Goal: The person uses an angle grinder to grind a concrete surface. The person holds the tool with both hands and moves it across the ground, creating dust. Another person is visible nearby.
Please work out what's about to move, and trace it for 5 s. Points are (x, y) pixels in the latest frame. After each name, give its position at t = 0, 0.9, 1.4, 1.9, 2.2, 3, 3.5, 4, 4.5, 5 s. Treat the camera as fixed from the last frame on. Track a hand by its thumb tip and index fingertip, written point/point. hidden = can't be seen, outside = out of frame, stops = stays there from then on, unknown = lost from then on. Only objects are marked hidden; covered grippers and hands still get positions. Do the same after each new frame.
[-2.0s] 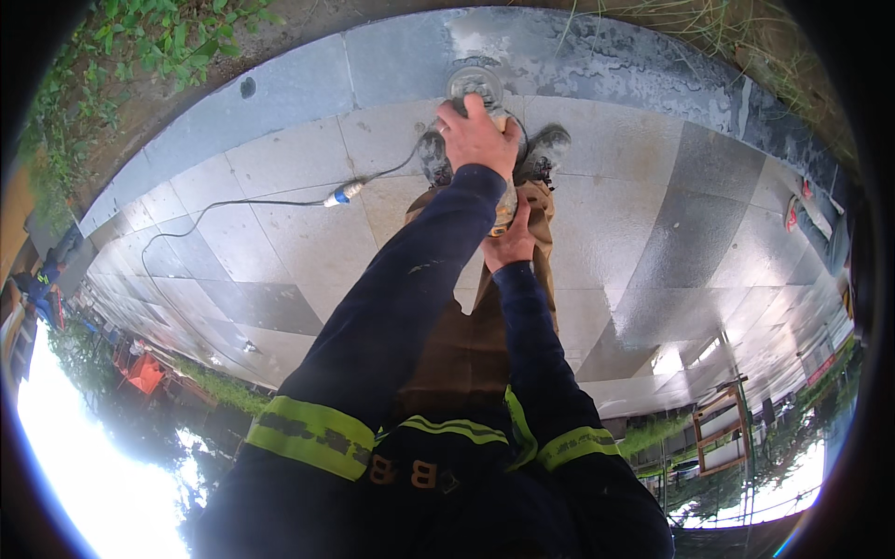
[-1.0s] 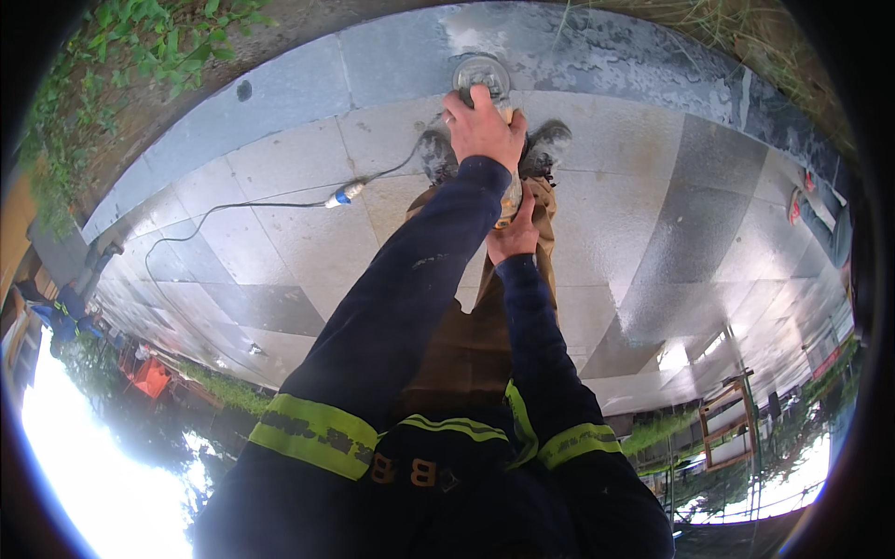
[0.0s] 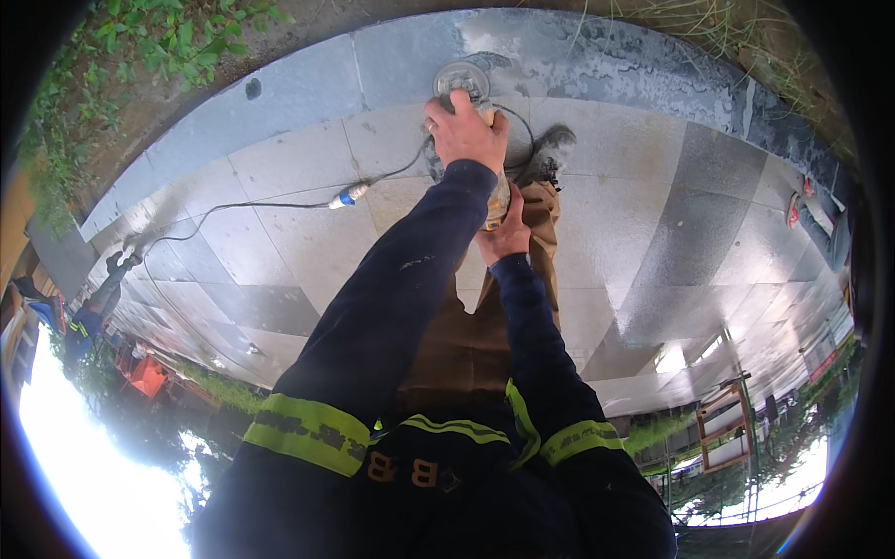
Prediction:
corded angle grinder: (484, 137) (497, 141) (500, 133) (500, 134) (504, 139) (492, 132) (498, 121) (497, 130) (503, 118) (487, 120)
left hand: (499, 115)/(462, 97) (509, 122)/(476, 104) (516, 115)/(481, 94) (513, 117)/(478, 96) (516, 119)/(481, 97) (502, 110)/(465, 92) (512, 101)/(475, 84) (512, 106)/(475, 92) (515, 97)/(477, 76) (500, 97)/(462, 83)
right hand: (485, 224)/(515, 181) (489, 223)/(519, 185) (492, 222)/(525, 182) (492, 220)/(522, 180) (493, 219)/(527, 183) (491, 217)/(519, 175) (496, 212)/(525, 167) (503, 217)/(528, 173) (497, 207)/(527, 164) (497, 207)/(522, 163)

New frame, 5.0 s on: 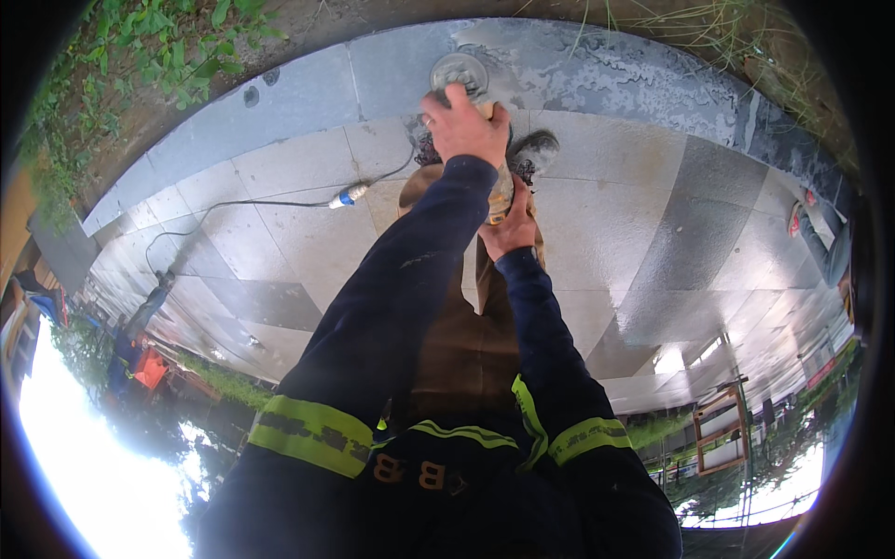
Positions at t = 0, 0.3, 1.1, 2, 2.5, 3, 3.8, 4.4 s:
corded angle grinder: (484, 131) (499, 130) (496, 131) (490, 116) (483, 124) (495, 112) stops
right hand: (492, 217)/(518, 174) (498, 217)/(525, 175) (497, 216)/(524, 172) (497, 207)/(522, 163) (487, 212)/(518, 167) (497, 202)/(523, 156) (494, 201)/(521, 155) (480, 200)/(518, 160)

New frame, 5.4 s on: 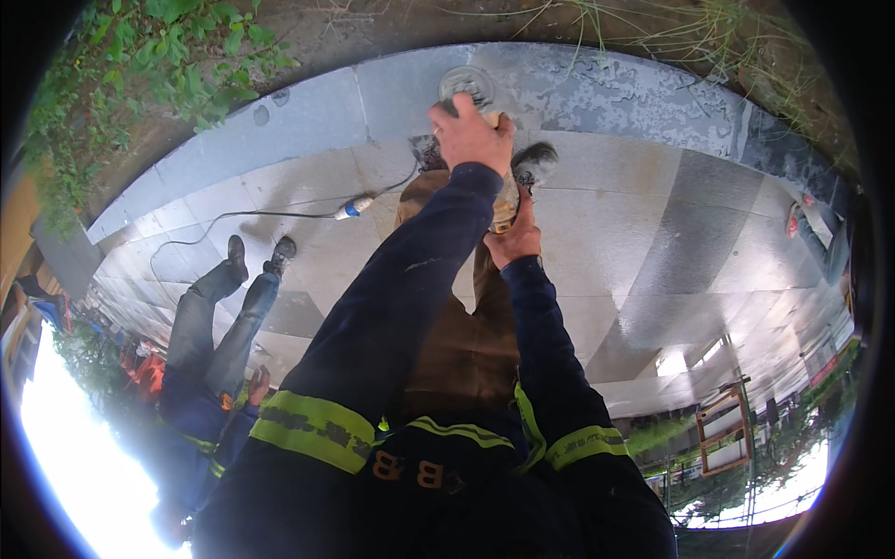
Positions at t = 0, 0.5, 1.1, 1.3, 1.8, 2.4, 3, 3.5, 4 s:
corded angle grinder: (489, 140) (500, 119) (504, 125) (501, 119) (505, 122) (509, 116) (509, 120) (508, 125) (498, 135)
left hand: (499, 117)/(463, 102) (513, 100)/(477, 81) (516, 103)/(479, 83) (517, 100)/(481, 80) (523, 101)/(488, 80) (524, 99)/(490, 78) (520, 101)/(486, 83) (523, 110)/(486, 92) (511, 110)/(473, 94)
right hand: (495, 223)/(519, 178) (501, 213)/(528, 168) (501, 213)/(530, 168) (502, 213)/(530, 169) (497, 206)/(534, 167) (499, 207)/(536, 166) (505, 209)/(536, 168) (505, 217)/(541, 176) (502, 218)/(529, 176)

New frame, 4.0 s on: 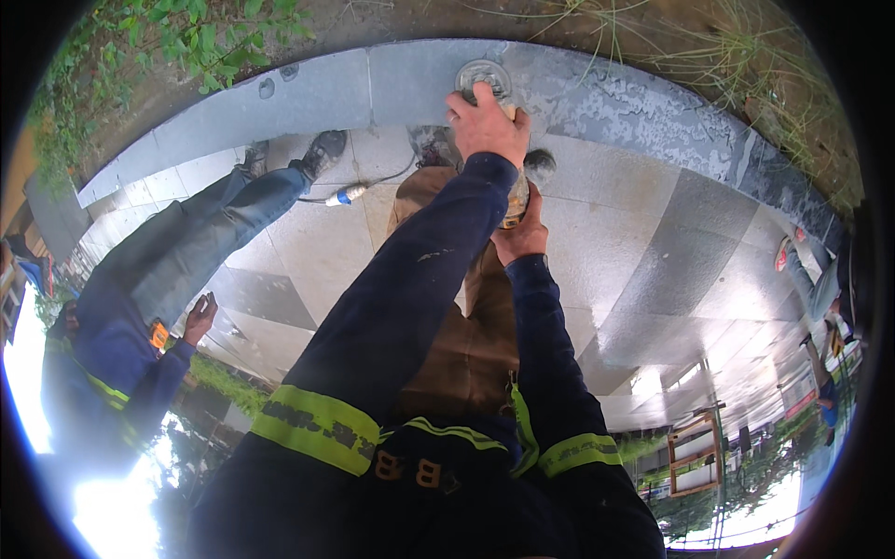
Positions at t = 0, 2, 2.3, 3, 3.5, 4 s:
corded angle grinder: (503, 134) (509, 136) (508, 140) (490, 150) (484, 144) (490, 156)
left hand: (519, 111)/(484, 90) (523, 122)/(489, 99) (522, 123)/(488, 103) (504, 126)/(467, 107) (500, 128)/(462, 109) (506, 134)/(471, 114)
right hand: (497, 218)/(529, 179) (497, 226)/(530, 189) (498, 227)/(530, 190) (492, 236)/(519, 192) (487, 235)/(514, 190) (488, 238)/(520, 197)

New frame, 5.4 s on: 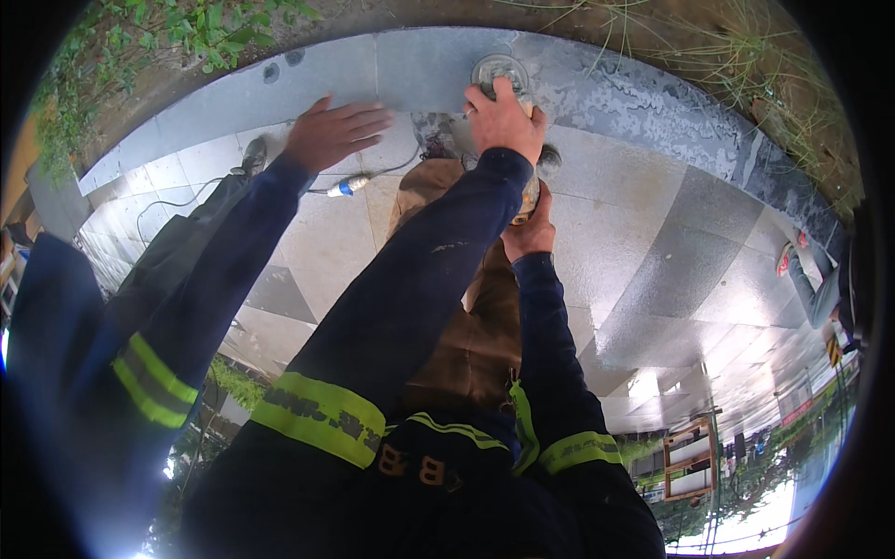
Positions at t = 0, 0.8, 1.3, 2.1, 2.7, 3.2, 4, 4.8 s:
corded angle grinder: (517, 129) (517, 119) (522, 120) (530, 119) (533, 115) (535, 105) (526, 121) (515, 138)
left hand: (536, 110)/(503, 86) (537, 103)/(505, 80) (540, 104)/(508, 77) (546, 100)/(515, 73) (552, 97)/(522, 69) (554, 92)/(522, 64) (545, 110)/(515, 85) (535, 118)/(507, 96)
right hand: (498, 209)/(543, 176) (494, 200)/(540, 170) (494, 199)/(543, 171) (497, 197)/(547, 170) (501, 192)/(550, 165) (508, 193)/(553, 162) (507, 210)/(547, 178) (506, 222)/(538, 183)

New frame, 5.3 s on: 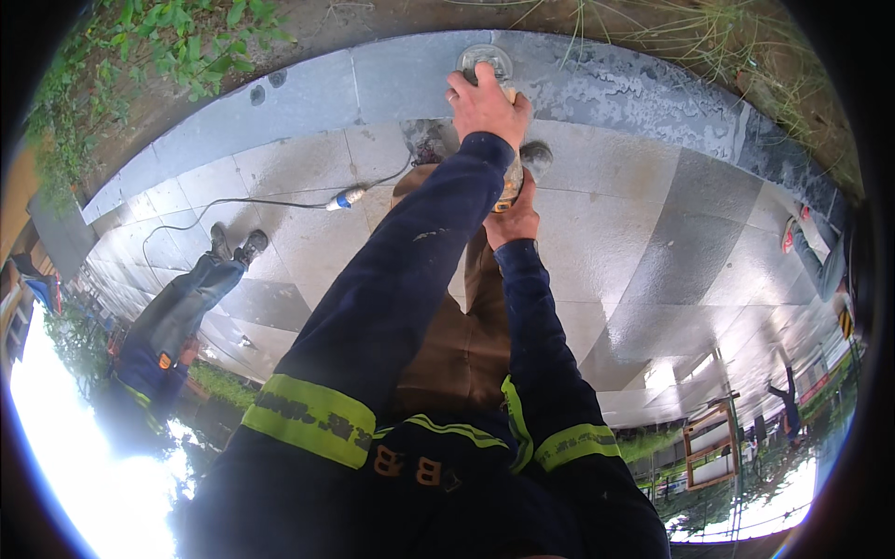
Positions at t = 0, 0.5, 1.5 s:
corded angle grinder: (501, 117) (504, 121) (470, 159)
left hand: (516, 103)/(486, 81) (515, 101)/(484, 81) (490, 116)/(431, 94)
right hand: (493, 214)/(524, 172) (493, 213)/(527, 172) (480, 243)/(514, 194)

